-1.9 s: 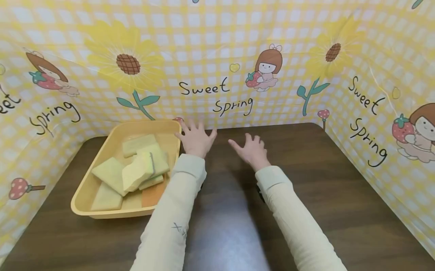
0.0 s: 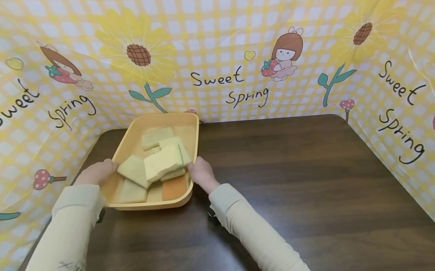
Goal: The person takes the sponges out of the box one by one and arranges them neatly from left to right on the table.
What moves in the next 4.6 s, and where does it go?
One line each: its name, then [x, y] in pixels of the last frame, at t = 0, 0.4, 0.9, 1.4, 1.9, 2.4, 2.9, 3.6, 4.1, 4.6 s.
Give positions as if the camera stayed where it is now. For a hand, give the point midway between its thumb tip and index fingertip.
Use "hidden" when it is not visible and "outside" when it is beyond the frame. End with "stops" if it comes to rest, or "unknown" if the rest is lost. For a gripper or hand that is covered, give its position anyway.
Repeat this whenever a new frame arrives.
yellow plastic tray: [155, 160] [161, 161] [183, 161] [210, 163] [232, 168] [240, 170] stops
thick wavy yellow sponge: [163, 163] [163, 163] [163, 163] [163, 163] [163, 163] [163, 163] [163, 163] [163, 163] [257, 168] [258, 169]
left hand: [108, 162] [115, 166] [135, 169] [161, 170] [182, 176] [190, 180] [190, 169] [191, 162] stops
right hand: [186, 164] [192, 165] [214, 166] [241, 168] [262, 171] [270, 172] [270, 172] [277, 167] [260, 158] [262, 162]

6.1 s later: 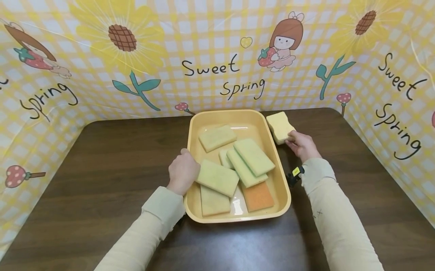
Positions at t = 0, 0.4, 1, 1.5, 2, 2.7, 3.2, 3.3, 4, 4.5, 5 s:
right hand: [280, 134] [274, 136] [275, 137] [277, 136] [275, 135] [279, 135] [282, 136] [282, 133] [256, 139] [254, 150] [251, 153]

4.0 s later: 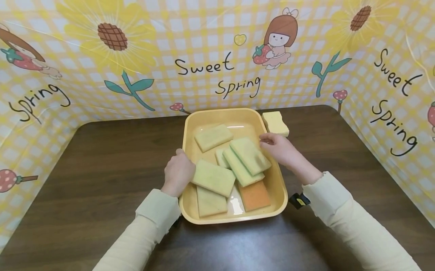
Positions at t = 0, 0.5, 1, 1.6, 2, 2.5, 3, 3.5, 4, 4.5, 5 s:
flat yellow-green sponge: [250, 156] [248, 156] [246, 156] [244, 156] [242, 156] [242, 155] [244, 155] [245, 155] [252, 142] [274, 122] [298, 114]
right hand: [252, 138] [250, 149] [247, 153] [249, 158] [245, 153] [248, 152] [252, 155] [254, 153] [261, 145] [281, 129] [302, 122]

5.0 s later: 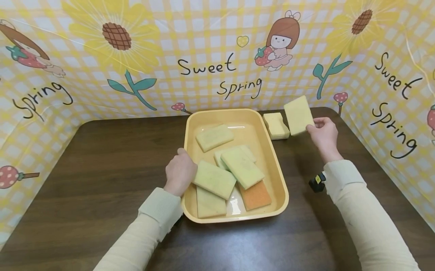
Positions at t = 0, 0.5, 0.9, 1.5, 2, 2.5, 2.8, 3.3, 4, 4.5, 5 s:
flat yellow-green sponge: [299, 115] [303, 125] [303, 125] [299, 125] stops
right hand: [303, 124] [307, 129] [307, 130] [303, 133] [301, 134] [300, 133] [302, 132] [301, 124] [255, 147] [245, 163] [244, 164]

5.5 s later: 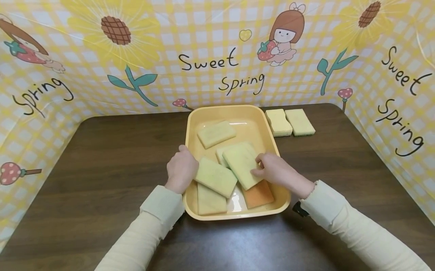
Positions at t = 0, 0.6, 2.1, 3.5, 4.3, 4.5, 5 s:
flat yellow-green sponge: [243, 166] [243, 167] [274, 145] [290, 152] stops
right hand: [249, 169] [245, 164] [276, 146] [291, 152] stops

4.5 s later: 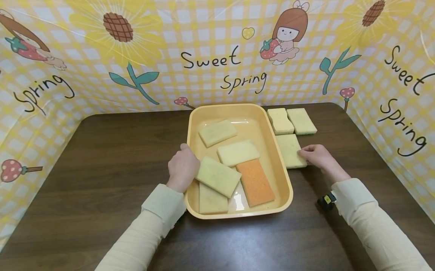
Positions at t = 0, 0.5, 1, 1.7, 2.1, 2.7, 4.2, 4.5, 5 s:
right hand: [291, 152] [291, 151] [291, 151] [291, 151] [291, 150] [292, 150] [264, 152] [257, 164] [251, 175]

